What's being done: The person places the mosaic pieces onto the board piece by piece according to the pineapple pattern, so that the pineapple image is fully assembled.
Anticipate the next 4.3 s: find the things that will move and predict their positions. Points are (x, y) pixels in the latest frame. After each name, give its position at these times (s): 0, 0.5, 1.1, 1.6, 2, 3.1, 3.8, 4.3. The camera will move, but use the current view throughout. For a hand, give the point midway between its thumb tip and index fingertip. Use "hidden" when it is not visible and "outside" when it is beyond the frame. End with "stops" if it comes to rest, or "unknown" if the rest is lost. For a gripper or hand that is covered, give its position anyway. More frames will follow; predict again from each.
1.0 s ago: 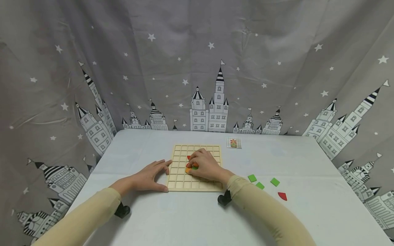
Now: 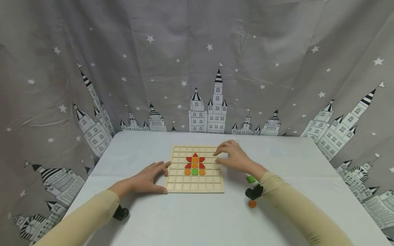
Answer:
orange round mosaic piece: (252, 204) (252, 204) (252, 204) (249, 201) (244, 199) (234, 192) (199, 179) (195, 179)
right hand: (208, 158) (238, 170) (245, 202) (241, 200) (236, 199) (226, 191) (192, 178) (188, 178)

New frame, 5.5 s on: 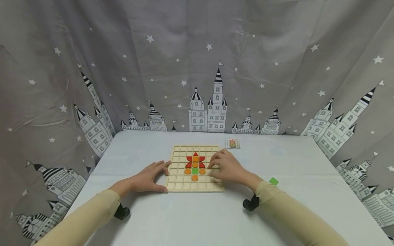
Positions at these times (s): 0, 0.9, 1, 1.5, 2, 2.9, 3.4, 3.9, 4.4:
green square mosaic piece: (251, 178) (251, 178) (251, 178) (251, 178) (250, 175) (250, 174) (250, 175) (250, 174) (234, 173)
right hand: (202, 172) (246, 175) (246, 176) (245, 177) (244, 174) (244, 174) (245, 174) (244, 174) (228, 173)

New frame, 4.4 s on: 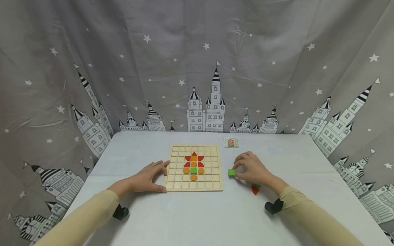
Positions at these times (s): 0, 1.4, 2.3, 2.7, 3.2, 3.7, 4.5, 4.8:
green square mosaic piece: (232, 172) (201, 177) stops
right hand: (227, 172) (196, 177) (197, 176) (209, 170) (241, 166) (263, 177) stops

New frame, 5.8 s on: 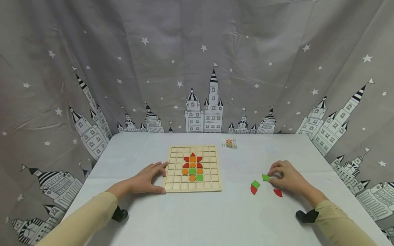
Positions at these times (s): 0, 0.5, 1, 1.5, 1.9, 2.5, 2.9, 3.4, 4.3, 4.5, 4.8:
green square mosaic piece: (266, 178) (255, 172) (226, 167) (199, 171) (186, 177) stops
right hand: (261, 178) (250, 174) (222, 167) (195, 171) (182, 177) (181, 178) (180, 178) (188, 172) (253, 183) (265, 190) (274, 195)

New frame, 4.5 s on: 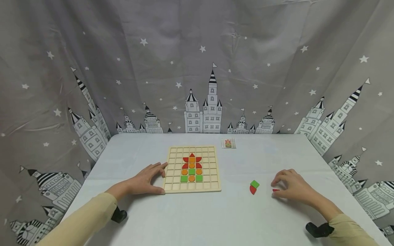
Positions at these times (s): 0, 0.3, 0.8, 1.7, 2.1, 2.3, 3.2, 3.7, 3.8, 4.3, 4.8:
red quarter-circle mosaic piece: (276, 191) (276, 191) (272, 189) (268, 187) (268, 187) (267, 187) (218, 174) (201, 184) stops
right hand: (263, 190) (273, 195) (266, 189) (259, 187) (259, 187) (258, 187) (209, 175) (193, 184) stops

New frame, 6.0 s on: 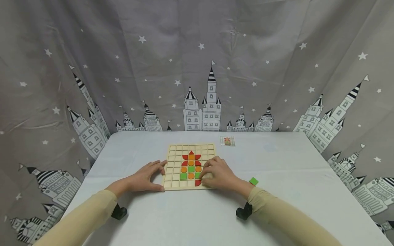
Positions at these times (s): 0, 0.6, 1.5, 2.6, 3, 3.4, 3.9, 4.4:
right hand: (194, 179) (193, 179) (239, 173) (248, 180) stops

